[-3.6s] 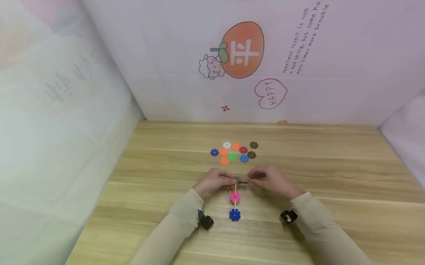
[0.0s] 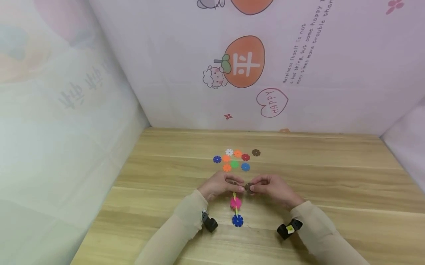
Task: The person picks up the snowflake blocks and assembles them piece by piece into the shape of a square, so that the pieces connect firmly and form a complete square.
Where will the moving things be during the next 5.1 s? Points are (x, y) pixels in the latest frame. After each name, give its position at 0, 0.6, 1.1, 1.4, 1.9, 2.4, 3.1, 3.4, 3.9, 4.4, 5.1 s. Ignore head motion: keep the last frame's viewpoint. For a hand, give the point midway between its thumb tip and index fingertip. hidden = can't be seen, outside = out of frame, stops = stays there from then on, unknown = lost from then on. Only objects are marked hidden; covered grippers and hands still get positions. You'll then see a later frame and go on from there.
blue, yellow and pink snowflake block chain: (236, 204) (234, 214) (234, 214) (234, 214) (235, 211) (234, 208) (234, 207) (233, 207) (234, 207) (235, 205) (236, 204)
left hand: (248, 186) (248, 188) (246, 188) (241, 189) (237, 199) (238, 198) (242, 192) (241, 193) (243, 191) (241, 188) (242, 185)
right hand: (254, 187) (252, 189) (251, 188) (251, 188) (251, 186) (252, 187) (250, 187) (250, 189) (244, 185) stops

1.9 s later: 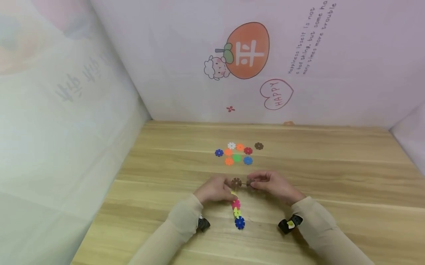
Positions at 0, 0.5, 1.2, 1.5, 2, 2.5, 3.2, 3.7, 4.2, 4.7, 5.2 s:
left hand: (239, 194) (240, 193) (245, 188) (243, 189) (245, 186) (243, 183) (245, 180) (252, 181) (251, 180) (251, 183) (251, 186)
right hand: (254, 182) (254, 182) (252, 183) (252, 185) (246, 181) (245, 179) (244, 180) (246, 178) (255, 167) (252, 161) (256, 165)

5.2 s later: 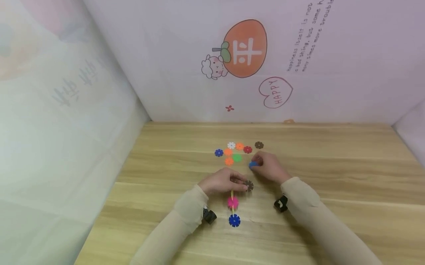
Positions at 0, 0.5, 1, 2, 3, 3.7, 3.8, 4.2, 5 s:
light blue snowflake block: (253, 165) (259, 183) (255, 185) (254, 188) (251, 186) (254, 187) (255, 190) hidden hidden
left hand: (252, 186) (251, 186) (250, 186) (250, 186) (248, 184) (233, 194) (234, 194) (235, 193) (237, 190)
right hand: (256, 165) (262, 182) (261, 187) (261, 191) (256, 189) (259, 191) (258, 192) (243, 190) (241, 185)

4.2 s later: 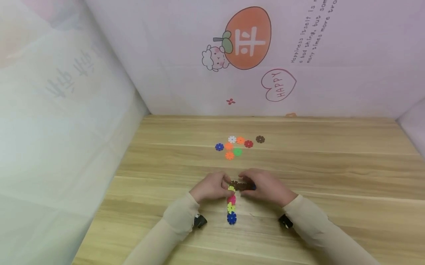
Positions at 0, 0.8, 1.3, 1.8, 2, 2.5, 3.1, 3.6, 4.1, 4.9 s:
brown snowflake block: (234, 185) (236, 180) (236, 179) hidden hidden hidden hidden hidden hidden (219, 189)
brown snowflake block: (250, 186) (250, 179) (248, 179) hidden hidden hidden (240, 183) (238, 182) hidden hidden
light blue snowflake block: hidden hidden hidden hidden hidden hidden (248, 182) (246, 182) (242, 179) (240, 178)
green snowflake block: (238, 152) (238, 152) (238, 152) (238, 152) (238, 152) (238, 152) (238, 152) (238, 152) (241, 156) (251, 174)
left hand: (236, 189) (238, 186) (238, 181) (241, 176) (248, 175) (252, 181) (244, 185) (240, 183) (245, 180) (245, 183)
right hand: (245, 186) (242, 181) (242, 182) (242, 181) (241, 181) (241, 182) (257, 162) (244, 157) (246, 158) (255, 173)

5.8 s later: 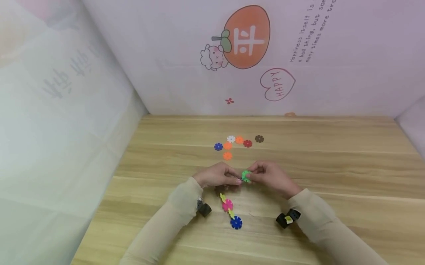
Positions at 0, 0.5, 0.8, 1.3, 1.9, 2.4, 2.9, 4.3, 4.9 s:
blue, yellow and pink snowflake block chain: (228, 206) (229, 209) (228, 209) (230, 210) (232, 211) (236, 212) (236, 212) (243, 216) (242, 215)
brown snowflake block: (220, 191) (219, 194) (218, 195) (219, 198) (220, 199) (222, 201) (222, 201) (226, 213) (224, 213)
brown snowflake block: hidden (231, 189) (230, 188) (230, 188) (229, 187) (229, 187) (228, 187) (228, 196) (225, 196)
light blue snowflake block: hidden hidden hidden hidden hidden hidden (232, 180) (230, 187) (225, 187)
green snowflake block: (246, 176) (245, 177) (243, 176) (240, 174) (240, 173) (237, 172) (234, 172) (231, 178) (225, 179)
brown snowflake block: (259, 138) (259, 138) (259, 138) (259, 138) (259, 140) (263, 153) (255, 166) (238, 179) (232, 180)
left hand: (246, 182) (249, 181) (246, 181) (245, 180) (243, 178) (240, 176) (238, 173) (235, 179) (230, 181)
right hand: (250, 175) (249, 174) (257, 161) (268, 142) (262, 141) (263, 155) (258, 168) (242, 181) (247, 179)

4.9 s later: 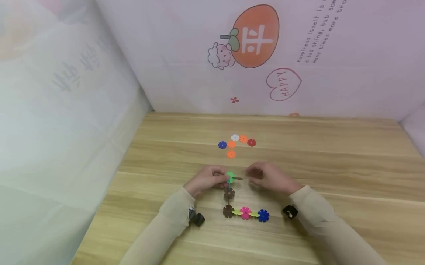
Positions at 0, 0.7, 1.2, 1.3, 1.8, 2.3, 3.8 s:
orange snowflake block: (231, 155) (231, 155) (231, 154) (235, 155) (253, 173) (249, 177) (246, 179)
right hand: (251, 178) (239, 155) (236, 156) (238, 157) (257, 172) (255, 177) (252, 177)

